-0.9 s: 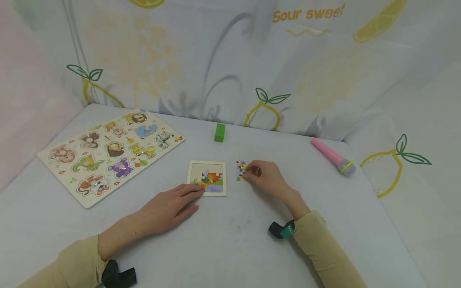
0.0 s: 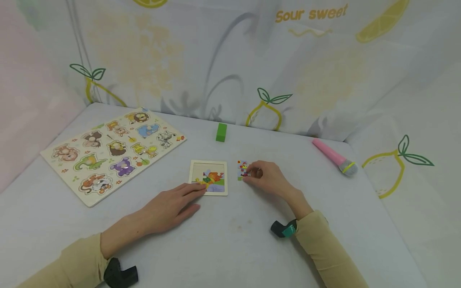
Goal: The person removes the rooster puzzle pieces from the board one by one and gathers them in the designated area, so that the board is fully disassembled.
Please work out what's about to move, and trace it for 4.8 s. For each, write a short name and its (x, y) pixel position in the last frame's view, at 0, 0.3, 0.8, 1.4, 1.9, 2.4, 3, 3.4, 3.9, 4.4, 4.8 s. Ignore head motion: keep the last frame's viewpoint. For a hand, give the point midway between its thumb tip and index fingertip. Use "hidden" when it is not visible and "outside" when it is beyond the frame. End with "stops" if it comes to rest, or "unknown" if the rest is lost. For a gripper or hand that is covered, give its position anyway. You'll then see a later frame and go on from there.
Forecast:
green, orange and blue jigsaw piece: (207, 177) (207, 177) (207, 177) (206, 176) (207, 176) (207, 175) (207, 175) (207, 174) (208, 174) (210, 174) (233, 169)
left hand: (198, 201) (198, 201) (198, 200) (198, 201) (198, 200) (198, 200) (198, 201) (198, 200) (198, 200) (200, 200) (207, 201)
right hand: (242, 178) (242, 173) (212, 169) (204, 174) (204, 174) (204, 174) (205, 174) (204, 173) (204, 174) (207, 172) (229, 167)

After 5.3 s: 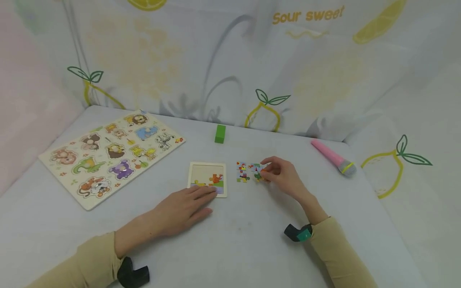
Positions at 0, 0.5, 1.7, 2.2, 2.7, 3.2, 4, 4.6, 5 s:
right hand: (256, 170) (255, 176) (256, 180) (257, 181) (257, 178) (233, 176) (213, 182) stops

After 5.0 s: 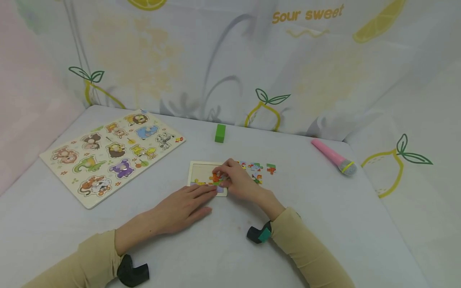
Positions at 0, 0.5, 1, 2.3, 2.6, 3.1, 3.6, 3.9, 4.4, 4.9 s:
orange and green jigsaw piece: (215, 178) (215, 177) (216, 178) (272, 175) (271, 179) stops
right hand: (214, 180) (214, 179) (213, 178) (272, 175) (272, 178) (272, 180) (272, 179) (272, 180) (271, 182) (254, 177)

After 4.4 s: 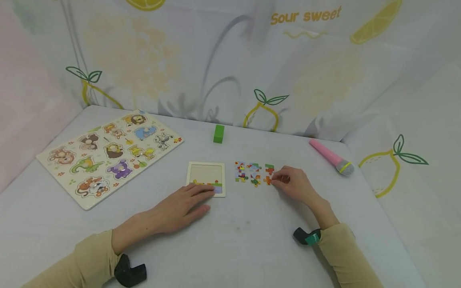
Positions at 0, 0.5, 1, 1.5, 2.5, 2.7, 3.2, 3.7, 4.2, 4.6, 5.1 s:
purple and yellow corner jigsaw piece: hidden hidden hidden (194, 187) (194, 186) (194, 185) (196, 184) (201, 185) (237, 184) (242, 191) (241, 191)
left hand: (208, 202) (205, 201) (195, 193) (189, 183) stops
right hand: (269, 182) (253, 177) (205, 181) (191, 185) (189, 184) (188, 184) (189, 185) (197, 182) (234, 180) (239, 188) (237, 188)

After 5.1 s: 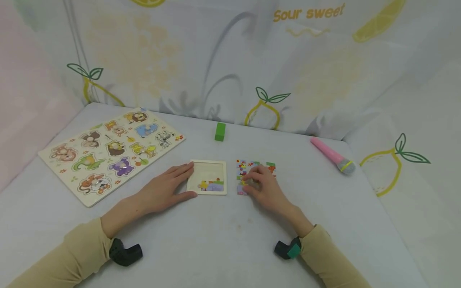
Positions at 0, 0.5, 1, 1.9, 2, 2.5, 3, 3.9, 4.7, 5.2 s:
right hand: (239, 186) (240, 187) (239, 192) (239, 189) (238, 186) (202, 187) stops

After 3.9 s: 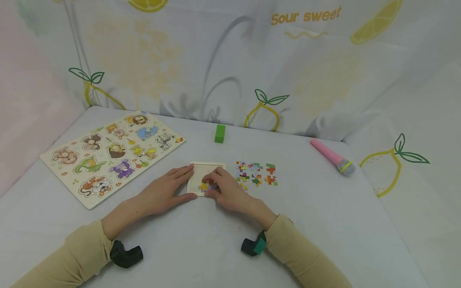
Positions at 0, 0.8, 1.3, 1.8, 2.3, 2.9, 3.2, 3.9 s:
yellow and purple edge jigsaw piece: (204, 187) (205, 186) (205, 186) (208, 185) (234, 183) (262, 187) (258, 192) (257, 193)
right hand: (200, 188) (200, 188) (201, 187) (204, 189) (230, 187) (261, 188) (257, 193) (258, 194)

